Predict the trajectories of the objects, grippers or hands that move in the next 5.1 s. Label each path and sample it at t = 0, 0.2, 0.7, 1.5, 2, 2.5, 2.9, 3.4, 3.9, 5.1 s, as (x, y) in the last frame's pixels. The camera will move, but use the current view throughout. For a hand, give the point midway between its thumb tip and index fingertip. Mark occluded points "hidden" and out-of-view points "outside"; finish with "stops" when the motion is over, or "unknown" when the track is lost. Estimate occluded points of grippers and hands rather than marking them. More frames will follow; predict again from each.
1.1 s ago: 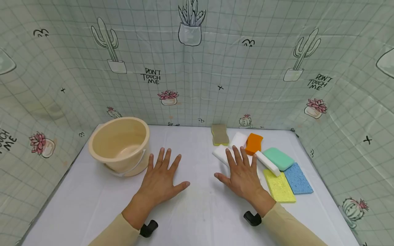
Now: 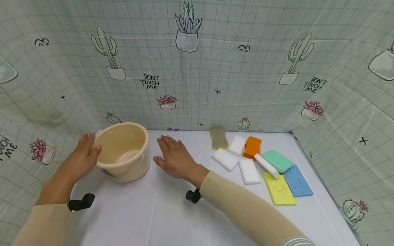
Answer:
beige plastic bucket: (124, 152) (126, 151) (154, 155) (184, 162) (187, 162) (182, 162) stops
white sponge: (225, 159) (225, 159) (225, 159) (225, 159) (225, 159) (225, 159) (225, 159) (225, 159) (218, 156) (181, 147)
left hand: (99, 138) (104, 139) (133, 143) (164, 159) (166, 145) unknown
right hand: (159, 148) (157, 148) (178, 140) (203, 136) (206, 133) (200, 138) (219, 135) (232, 157) (230, 161) (193, 149)

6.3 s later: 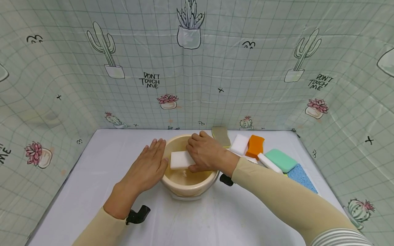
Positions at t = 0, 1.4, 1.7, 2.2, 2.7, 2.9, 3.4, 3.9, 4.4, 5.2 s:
white sponge: (183, 160) (185, 180) stops
white sponge: (251, 160) (251, 160) (251, 160) (251, 173) (240, 166) (238, 162) (228, 137) (194, 143) (188, 152) (185, 155)
right hand: (192, 158) (251, 158) (256, 172) (257, 178) (249, 169) (247, 163) (237, 140) (205, 144) (197, 152) (195, 155)

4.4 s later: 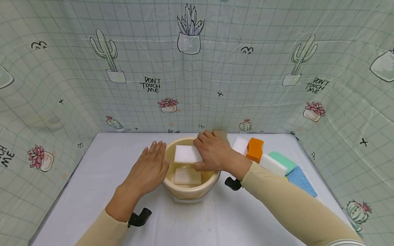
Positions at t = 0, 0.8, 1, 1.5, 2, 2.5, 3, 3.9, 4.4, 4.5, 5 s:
white sponge: (188, 154) (186, 157) (186, 157) (189, 176) stops
white sponge: (273, 165) (273, 165) (273, 165) (273, 165) (273, 165) (273, 165) (266, 165) (260, 176) (245, 151) (242, 148) (217, 135)
right hand: (198, 155) (195, 158) (195, 158) (195, 155) (219, 137) (262, 141) (270, 166) (268, 178) (254, 154) (250, 149) (225, 136)

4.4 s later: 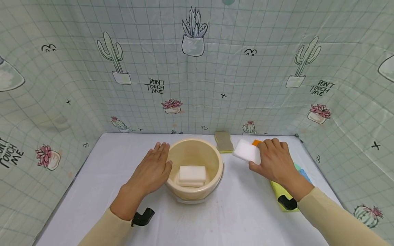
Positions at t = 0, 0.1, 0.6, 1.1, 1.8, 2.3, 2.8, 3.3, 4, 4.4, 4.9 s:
white sponge: (248, 152) (245, 148) (220, 135) (195, 149) (190, 157) (189, 162) (192, 169) stops
white sponge: (242, 148) (242, 148) (242, 148) (242, 148) (242, 148) (242, 148) (242, 148) (242, 148) (242, 148) (240, 154) (240, 159)
orange sponge: (257, 143) (257, 143) (257, 143) (257, 143) (257, 143) (257, 143) (257, 143) (257, 143) (257, 143) (255, 156) (254, 163)
right hand: (258, 156) (253, 151) (228, 137) (203, 149) (197, 156) (197, 157) (210, 141) (250, 135) (243, 141) (241, 144) (239, 146)

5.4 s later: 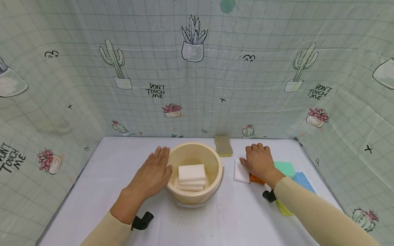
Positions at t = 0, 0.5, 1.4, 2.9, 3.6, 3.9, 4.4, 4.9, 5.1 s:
white sponge: (241, 171) (241, 168) (234, 168) (189, 157) (190, 171) stops
orange sponge: (257, 176) (252, 163) stops
right hand: (246, 156) (245, 171) (242, 174) (200, 157) (199, 158) (202, 155) (228, 145) (260, 148) (268, 150)

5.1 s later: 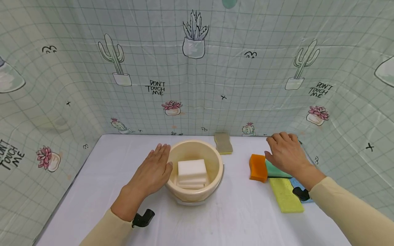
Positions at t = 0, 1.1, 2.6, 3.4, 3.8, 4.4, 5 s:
mint green sponge: (276, 171) (279, 167) (230, 133) (190, 156) (188, 160) (191, 163) (191, 163)
right hand: (269, 148) (283, 165) (238, 135) (198, 154) (196, 157) (210, 147) (253, 146)

